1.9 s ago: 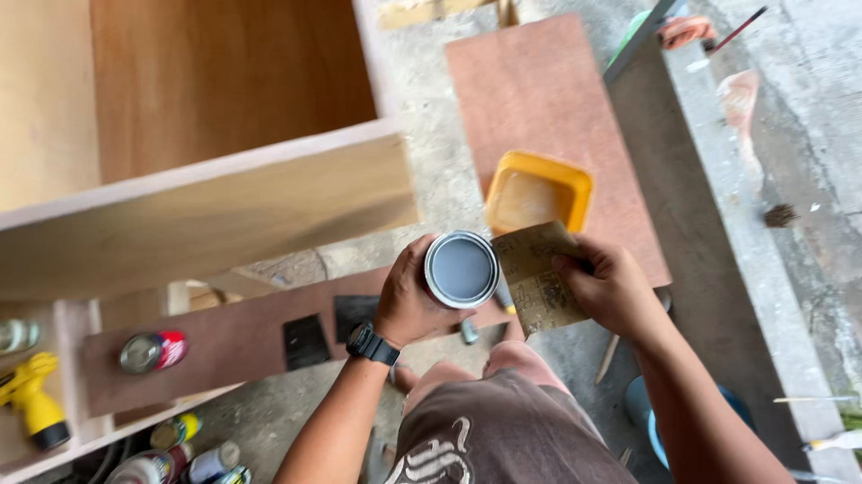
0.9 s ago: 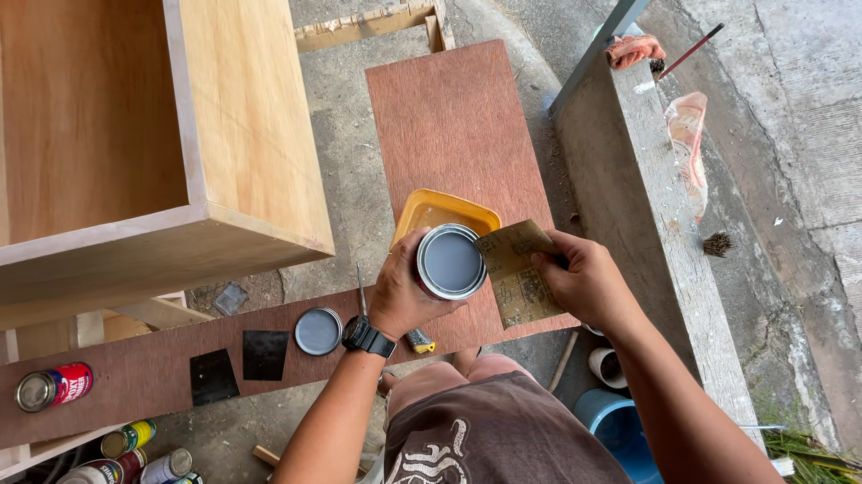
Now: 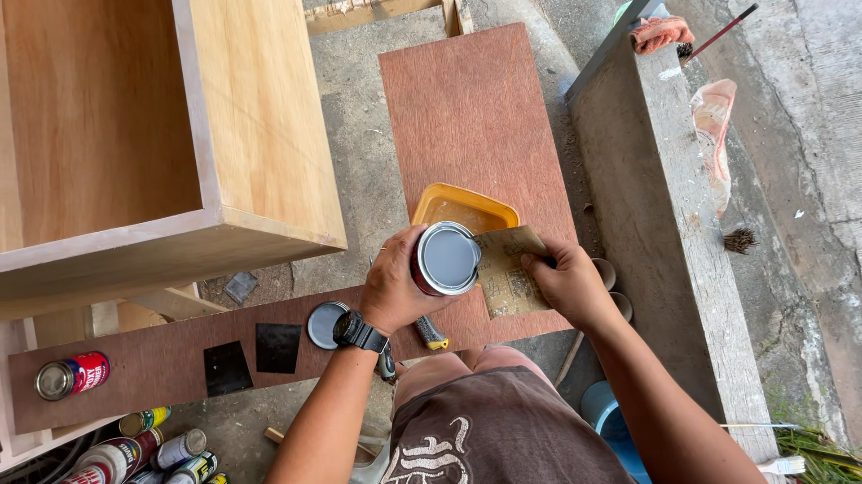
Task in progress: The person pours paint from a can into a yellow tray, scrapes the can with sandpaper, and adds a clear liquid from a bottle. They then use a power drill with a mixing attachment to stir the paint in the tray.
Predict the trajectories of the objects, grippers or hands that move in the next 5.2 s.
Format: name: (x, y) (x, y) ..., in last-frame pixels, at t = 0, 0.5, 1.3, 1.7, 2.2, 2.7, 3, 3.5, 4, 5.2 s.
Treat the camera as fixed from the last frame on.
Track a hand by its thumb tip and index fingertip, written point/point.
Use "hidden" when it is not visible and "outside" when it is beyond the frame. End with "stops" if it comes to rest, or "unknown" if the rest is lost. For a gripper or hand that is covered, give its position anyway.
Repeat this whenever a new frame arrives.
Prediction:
open red and blue can of grey paint: (446, 259) (445, 253) (426, 253) (433, 254) (434, 247) (432, 244) (432, 243) (434, 240) (434, 241) (442, 234)
folded piece of sandpaper: (513, 270) (509, 264) (509, 247) (502, 248) (499, 248) (501, 244) (501, 244) (512, 243) (514, 244) (498, 242)
left hand: (458, 298)/(426, 227) (452, 295)/(427, 218) (439, 294)/(402, 222) (442, 297)/(410, 223) (440, 295)/(412, 218) (437, 291)/(409, 214) (437, 290)/(410, 214) (436, 286)/(414, 207) (433, 287)/(414, 208) (446, 279)/(423, 198)
right hand: (522, 263)/(510, 255) (517, 259)/(511, 243) (512, 246)/(506, 227) (510, 236)/(496, 223) (515, 239)/(498, 226) (520, 240)/(504, 229) (524, 240)/(505, 230) (537, 241)/(520, 231) (539, 238)/(523, 230) (526, 249)/(501, 241)

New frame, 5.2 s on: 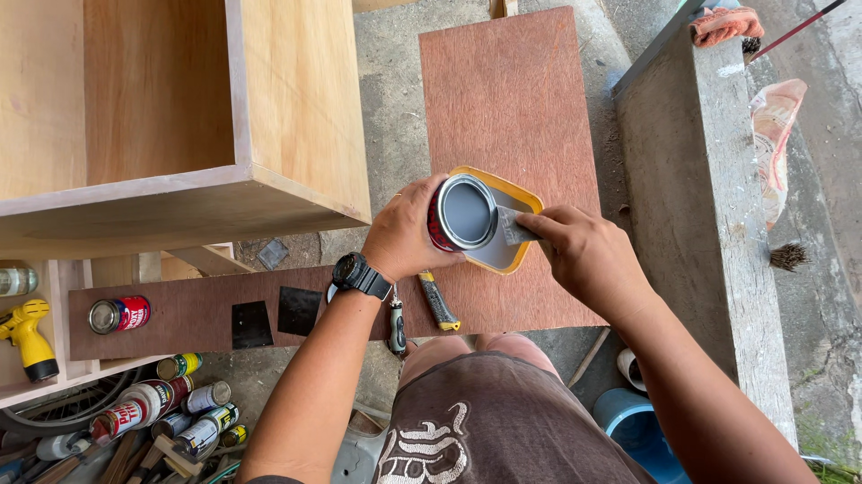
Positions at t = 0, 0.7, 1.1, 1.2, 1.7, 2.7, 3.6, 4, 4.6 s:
folded piece of sandpaper: (519, 226) (533, 225) (539, 232) (541, 234) (543, 243) (544, 243) (543, 239) (555, 245) (540, 234)
right hand: (546, 235)/(522, 225) (555, 213)/(516, 199) (566, 212)/(521, 204) (566, 215)/(522, 207) (565, 222)/(520, 218) (566, 221)/(525, 218) (570, 220)/(525, 209) (578, 227)/(533, 222) (563, 215)/(525, 206)

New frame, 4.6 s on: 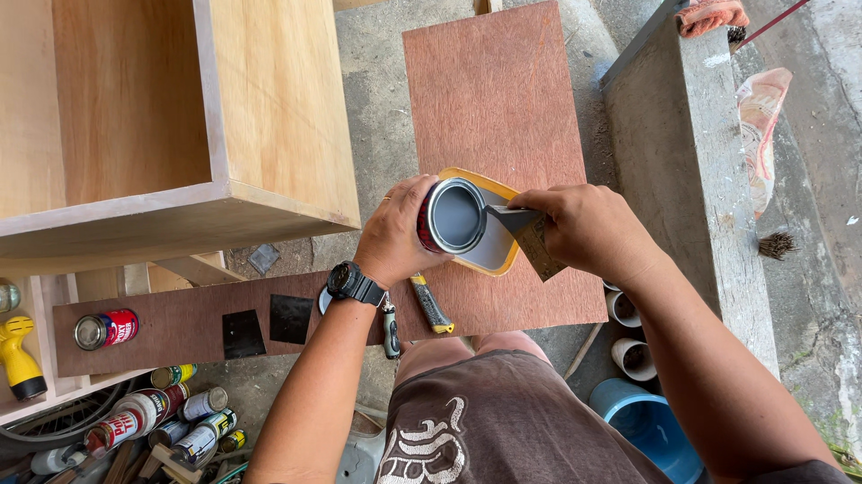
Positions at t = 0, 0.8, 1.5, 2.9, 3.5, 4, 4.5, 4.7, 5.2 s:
open red and blue can of grey paint: (453, 216) (455, 217) (457, 217) (456, 229) (453, 233) (437, 232) (412, 242) (394, 253) (322, 303)
folded piece of sandpaper: (531, 237) (538, 250) (520, 242) (513, 241) (523, 228) (525, 243) (519, 230) (516, 237) (516, 229)
left hand: (452, 255)/(437, 178) (454, 254)/(438, 178) (458, 255)/(439, 179) (453, 270)/(438, 189) (452, 275)/(434, 193) (451, 266)/(411, 190) (439, 274)/(383, 203) (426, 285)/(365, 218) (378, 318)/(312, 263)
right hand: (552, 218)/(515, 209) (559, 230)/(522, 228) (560, 233)/(524, 240) (539, 246)/(518, 244) (559, 225)/(527, 226) (540, 236)/(524, 224) (538, 219)/(528, 208) (534, 228)/(525, 219) (533, 218)/(525, 207)

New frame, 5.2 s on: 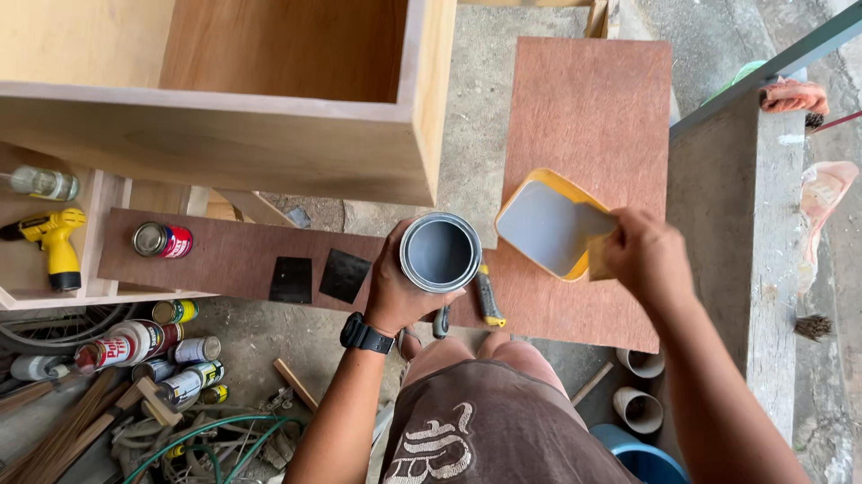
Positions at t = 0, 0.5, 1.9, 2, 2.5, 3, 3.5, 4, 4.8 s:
open red and blue can of grey paint: (439, 253) (283, 282) (205, 280) stops
folded piece of sandpaper: (598, 242) (586, 253) (607, 248) (611, 248) (607, 243) (603, 244) (596, 248) (560, 250) (549, 244)
left hand: (462, 289)/(418, 218) (327, 298)/(270, 257) (241, 292)/(202, 281) (242, 292)/(200, 281) (242, 292)/(203, 275) (241, 300)/(208, 288) (430, 309)/(431, 310) (554, 261)/(544, 265) (537, 255)/(530, 260)
right hand: (619, 234)/(613, 223) (606, 251)/(599, 239) (630, 251)/(626, 244) (635, 251)/(631, 240) (628, 243)/(628, 237) (626, 240)/(619, 241) (621, 253)/(620, 247) (667, 282)/(630, 252) (647, 282)/(650, 282)

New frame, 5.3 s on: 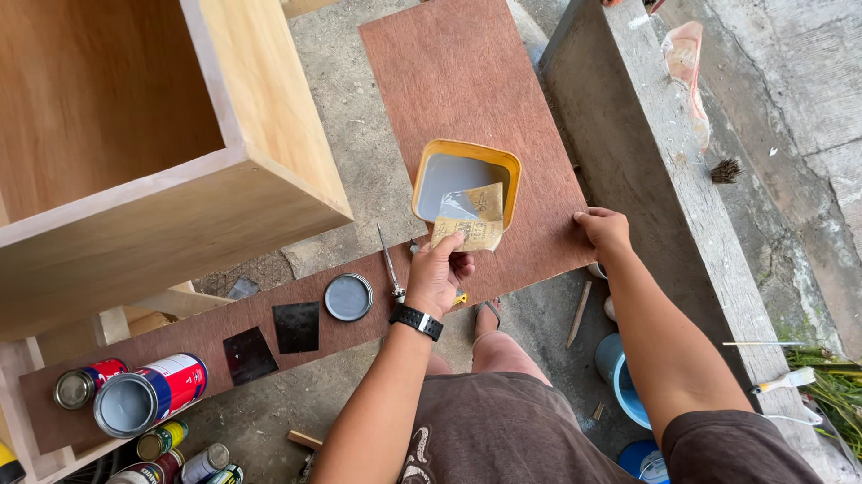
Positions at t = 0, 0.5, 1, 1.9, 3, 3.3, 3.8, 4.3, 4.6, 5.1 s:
folded piece of sandpaper: (469, 218) (475, 217) (496, 201) (503, 190) (514, 195) (531, 187) (563, 225) (553, 227) (552, 226) (569, 198)
left hand: (464, 233)/(459, 240) (473, 234)/(466, 241) (492, 222)/(488, 227) (402, 316)/(408, 318) (427, 307)/(431, 308) (438, 302)/(442, 304) (458, 302)/(460, 306) stops
right hand: (573, 216)/(581, 211) (597, 212)/(597, 202) (515, 208)/(514, 195) (518, 176)/(511, 173) (535, 183)/(532, 178) (559, 181)/(551, 180) (580, 235)/(577, 229) (576, 233)/(573, 227) (575, 232)/(572, 224) (591, 207)/(588, 198)

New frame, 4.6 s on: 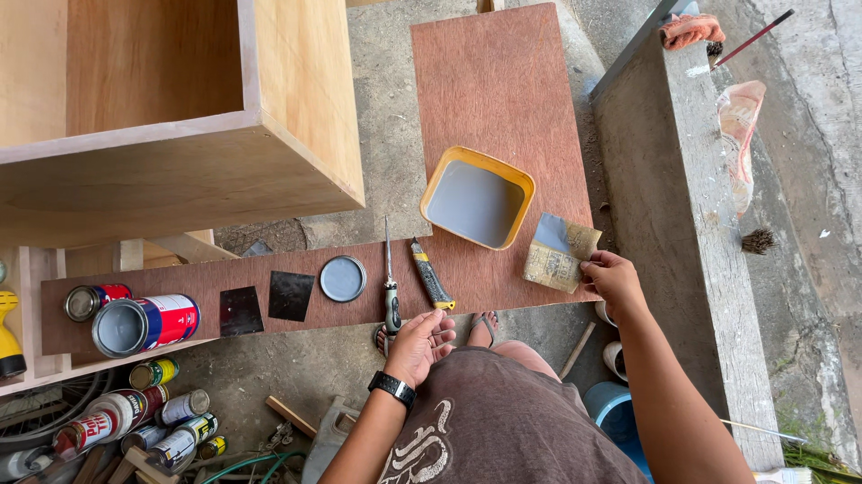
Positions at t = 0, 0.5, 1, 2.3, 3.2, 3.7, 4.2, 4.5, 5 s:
folded piece of sandpaper: (560, 254) (580, 228) (522, 224) (523, 221) (553, 231) (573, 211) (590, 239) (566, 250) (558, 255)
left hand: (440, 310)/(443, 314) (441, 308)/(443, 313) (439, 310)/(443, 315) (476, 232)/(475, 238) (476, 232)/(476, 239) (477, 231)/(475, 240) (469, 244)/(470, 259) (457, 279)/(455, 295) (453, 286)/(452, 300)
right hand: (582, 265)/(581, 256) (600, 242)/(599, 233) (536, 242)/(534, 249) (533, 244)/(514, 210) (549, 246)/(531, 233) (574, 225)/(544, 211) (598, 247)/(602, 224) (574, 258)/(580, 236) (585, 254)/(587, 240)

